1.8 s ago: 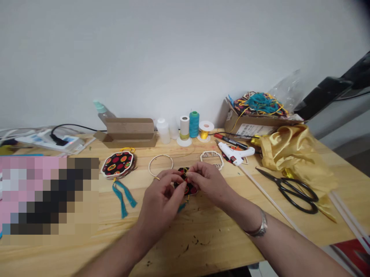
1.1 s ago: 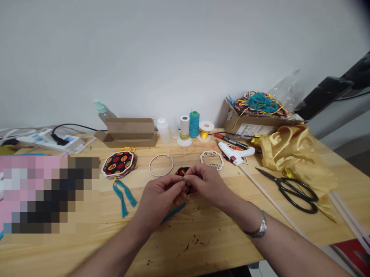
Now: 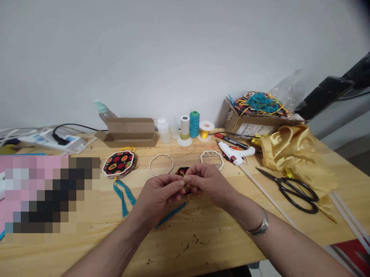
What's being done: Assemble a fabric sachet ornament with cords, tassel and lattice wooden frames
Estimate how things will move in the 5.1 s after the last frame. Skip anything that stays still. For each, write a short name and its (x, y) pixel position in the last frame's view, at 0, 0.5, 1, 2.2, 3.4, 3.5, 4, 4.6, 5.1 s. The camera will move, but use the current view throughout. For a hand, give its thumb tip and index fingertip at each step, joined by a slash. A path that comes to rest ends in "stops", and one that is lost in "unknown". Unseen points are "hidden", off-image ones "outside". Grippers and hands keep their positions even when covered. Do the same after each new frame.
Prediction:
left hand: (186, 182)/(187, 182) (183, 179)/(183, 182) (181, 176)/(181, 179) (182, 175)/(182, 179) (185, 179)/(187, 184) (185, 179)/(187, 184) (185, 178)/(187, 182) (183, 177)/(183, 178) (183, 190)/(189, 185)
right hand: (183, 178)/(187, 180) (184, 179)/(183, 179) (185, 176)/(187, 180) (190, 170)/(186, 174) (182, 179)/(182, 179) (183, 179)/(181, 179) (188, 176)/(184, 180) (190, 172)/(189, 177) (186, 174)/(188, 179)

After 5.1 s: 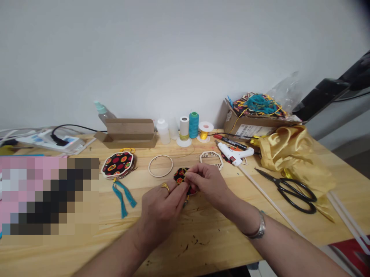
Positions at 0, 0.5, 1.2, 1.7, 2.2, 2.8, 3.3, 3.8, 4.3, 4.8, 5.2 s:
left hand: (183, 190)/(189, 186) (184, 182)/(184, 176) (185, 185)/(188, 182) (184, 182)/(187, 183) (183, 181)/(186, 179) (184, 182)/(185, 179) (181, 177)/(180, 177) (180, 175)/(179, 175) (180, 178)/(178, 176) (184, 180)/(185, 180) (183, 179)/(184, 179)
right hand: (185, 174)/(187, 179) (188, 174)/(187, 179) (186, 178)/(183, 183) (185, 178)/(182, 181) (186, 177)/(183, 179) (183, 178)/(186, 178) (184, 180)/(183, 182) (185, 183)/(182, 183) (182, 192)/(178, 186) (183, 173)/(182, 181) (180, 179)/(181, 185)

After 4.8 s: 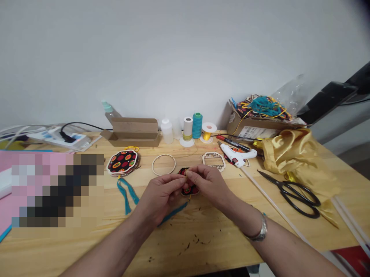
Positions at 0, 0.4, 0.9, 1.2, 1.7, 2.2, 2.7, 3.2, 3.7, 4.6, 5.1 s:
left hand: (187, 179)/(188, 179) (186, 178)/(187, 178) (185, 176)/(185, 177) (186, 178)/(187, 180) (190, 181)/(191, 184) (188, 180)/(189, 184) (186, 178)/(186, 181) (185, 187)/(190, 182) (189, 188)/(191, 186) (186, 182)/(190, 181) (189, 181)/(190, 181)

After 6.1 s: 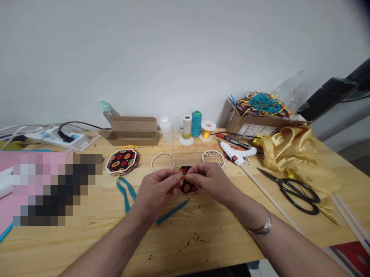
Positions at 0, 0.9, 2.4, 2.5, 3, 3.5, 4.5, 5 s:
left hand: (184, 175)/(183, 179) (184, 175)/(183, 175) (187, 179)/(189, 183) (186, 178)/(189, 183) (186, 177)/(188, 183) (186, 176)/(187, 182) (186, 188)/(192, 185) (182, 178)/(184, 177)
right hand: (187, 177)/(187, 179) (186, 189)/(184, 187) (184, 178)/(186, 177) (185, 177)/(186, 177) (186, 175)/(186, 177) (190, 173)/(189, 179) (188, 174)/(191, 176) (187, 170)/(190, 174)

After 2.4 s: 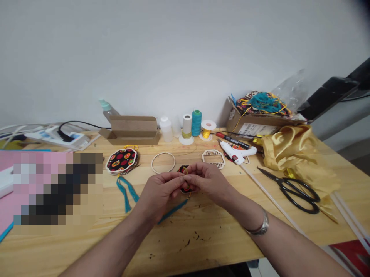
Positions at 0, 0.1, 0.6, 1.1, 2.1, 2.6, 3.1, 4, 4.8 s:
left hand: (187, 178)/(189, 182) (186, 177)/(189, 182) (186, 176)/(188, 182) (186, 175)/(187, 181) (186, 187)/(192, 184) (182, 177)/(184, 176) (186, 178)/(192, 176) (189, 181)/(195, 177) (186, 172)/(190, 175)
right hand: (184, 177)/(186, 176) (185, 176)/(187, 176) (186, 175)/(186, 176) (190, 172)/(189, 178) (188, 173)/(191, 175) (187, 169)/(190, 173) (188, 168)/(189, 171) (190, 174)/(188, 179) (188, 170)/(189, 173)

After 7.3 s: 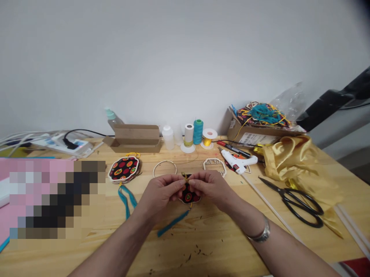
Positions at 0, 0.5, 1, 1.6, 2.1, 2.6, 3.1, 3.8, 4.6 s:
left hand: (187, 181)/(186, 185) (188, 183)/(188, 187) (189, 183)/(188, 189) (189, 182)/(188, 189) (192, 185)/(192, 191) (192, 187)/(191, 193) (186, 179)/(186, 186) (187, 183)/(187, 184) (187, 179)/(188, 187)
right hand: (189, 181)/(189, 187) (186, 182)/(192, 189) (187, 183)/(191, 189) (189, 186)/(190, 191) (190, 181)/(192, 184) (191, 178)/(192, 185) (189, 180)/(189, 185) (189, 196)/(187, 197) (187, 183)/(187, 178)

